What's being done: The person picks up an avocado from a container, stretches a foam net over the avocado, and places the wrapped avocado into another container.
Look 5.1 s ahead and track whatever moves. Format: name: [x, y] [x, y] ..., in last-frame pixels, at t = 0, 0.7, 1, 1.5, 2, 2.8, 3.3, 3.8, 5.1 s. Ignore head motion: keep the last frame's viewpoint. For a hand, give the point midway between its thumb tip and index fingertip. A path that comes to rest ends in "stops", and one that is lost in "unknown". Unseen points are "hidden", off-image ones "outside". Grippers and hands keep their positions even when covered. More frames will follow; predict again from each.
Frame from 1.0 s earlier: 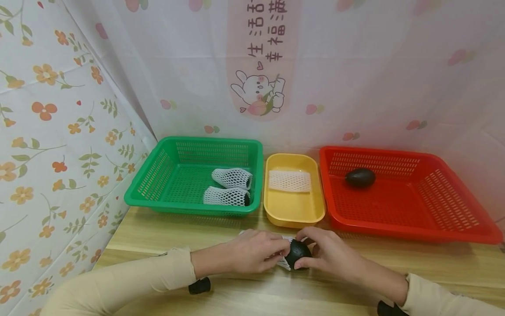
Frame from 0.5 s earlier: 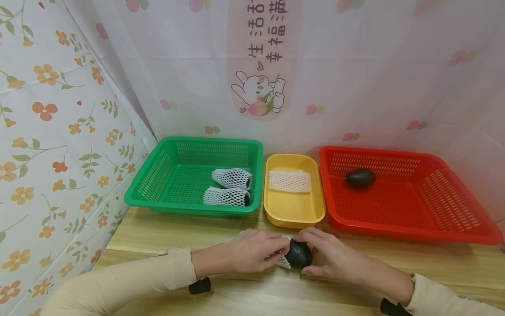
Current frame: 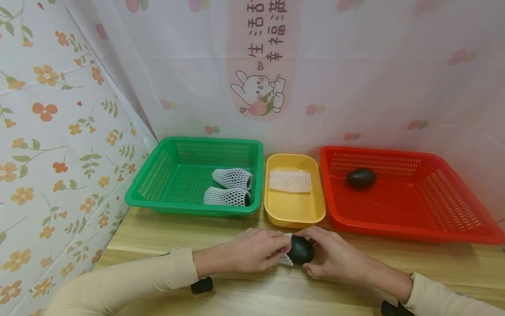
dark green avocado: [300, 250] [298, 250] [298, 250] [297, 249] [293, 252] [289, 248] [284, 250] [283, 254] [279, 255]
left hand: [286, 256] [292, 256] [294, 257] [297, 258] [296, 252] [290, 248] [294, 251] [296, 256] [292, 262]
right hand: [302, 255] [296, 253] [295, 252] [298, 248] [297, 253] [298, 251] [295, 250] [295, 254] [313, 240]

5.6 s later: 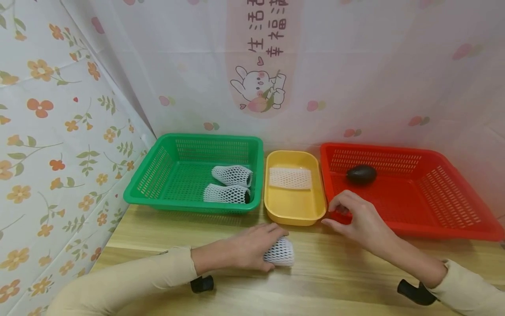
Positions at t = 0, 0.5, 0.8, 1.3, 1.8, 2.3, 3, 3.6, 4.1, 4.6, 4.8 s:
dark green avocado: [275, 251] [271, 251] [263, 246] [251, 237] [239, 225] [223, 208] [205, 183] [193, 178] [192, 180] [192, 187] [192, 188]
white foam net sleeve: [279, 252] [275, 253] [267, 248] [256, 240] [246, 229] [227, 220] [204, 190] [194, 181] [196, 182] [196, 188] [195, 190]
left hand: [285, 252] [280, 252] [272, 248] [259, 241] [248, 228] [230, 209] [212, 184] [197, 179] [196, 182] [195, 185] [195, 187]
right hand: [330, 219] [338, 218] [339, 221] stops

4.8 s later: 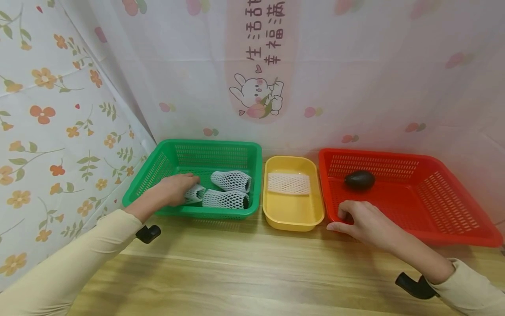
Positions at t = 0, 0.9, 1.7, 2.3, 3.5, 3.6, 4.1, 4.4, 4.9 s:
white foam net sleeve: [193, 193] [183, 197] stops
left hand: [194, 191] [201, 189] [244, 187] [286, 212] [283, 225] stops
right hand: [338, 228] [338, 227] [338, 227] [338, 228] [370, 188] [371, 186] [364, 185] [362, 184] [360, 191]

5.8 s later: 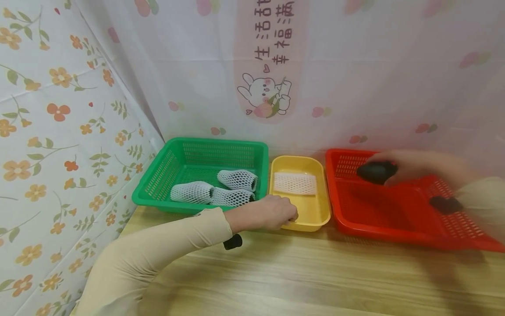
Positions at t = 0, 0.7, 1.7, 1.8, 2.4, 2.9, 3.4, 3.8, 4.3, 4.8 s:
dark green avocado: [376, 171] [374, 163] [352, 178] [349, 181] [336, 202] [326, 225] [317, 249] [313, 264] stops
left hand: [289, 224] [287, 224] [288, 224] [287, 224] [288, 225] [289, 225] [289, 224] [287, 224] [290, 227] [297, 201]
right hand: [378, 178] [373, 169] [354, 188] [351, 190] [337, 211] [328, 232] [319, 258] [317, 272] [319, 277] [320, 277]

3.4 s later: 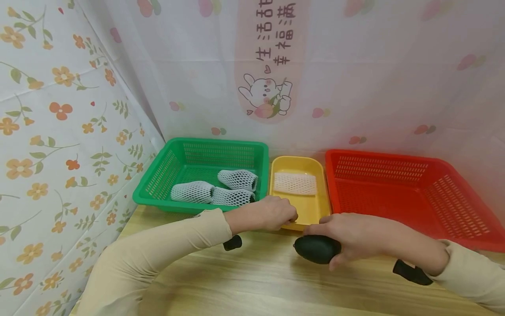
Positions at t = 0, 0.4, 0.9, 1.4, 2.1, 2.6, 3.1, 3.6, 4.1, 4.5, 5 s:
dark green avocado: [317, 248] [313, 264] stops
white foam net sleeve: [295, 183] [295, 183] [295, 183] [295, 183] [295, 183] [306, 184] [308, 186] [315, 183] [314, 179] [311, 180] [301, 190]
left hand: [289, 224] [287, 224] [290, 226] [297, 201] [306, 183] [301, 182] [302, 181] [308, 177] [312, 168] [300, 170] [279, 184]
right hand: [319, 257] [317, 271] stops

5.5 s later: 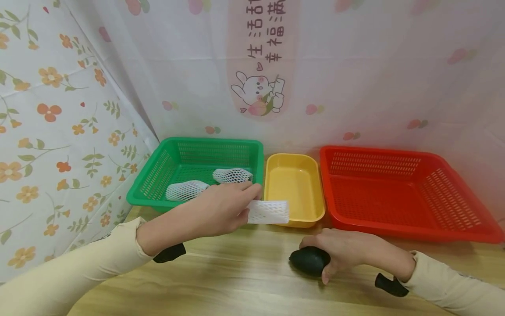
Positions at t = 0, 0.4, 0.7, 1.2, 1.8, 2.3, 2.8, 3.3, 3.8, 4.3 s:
white foam net sleeve: [267, 212] [261, 235] [261, 243] [262, 255] [268, 260] [267, 262] [264, 261] [259, 264] stops
left hand: [254, 209] [248, 232] [250, 239] [255, 250] [277, 254] [280, 259] [275, 257] [271, 254] [277, 254] [279, 259]

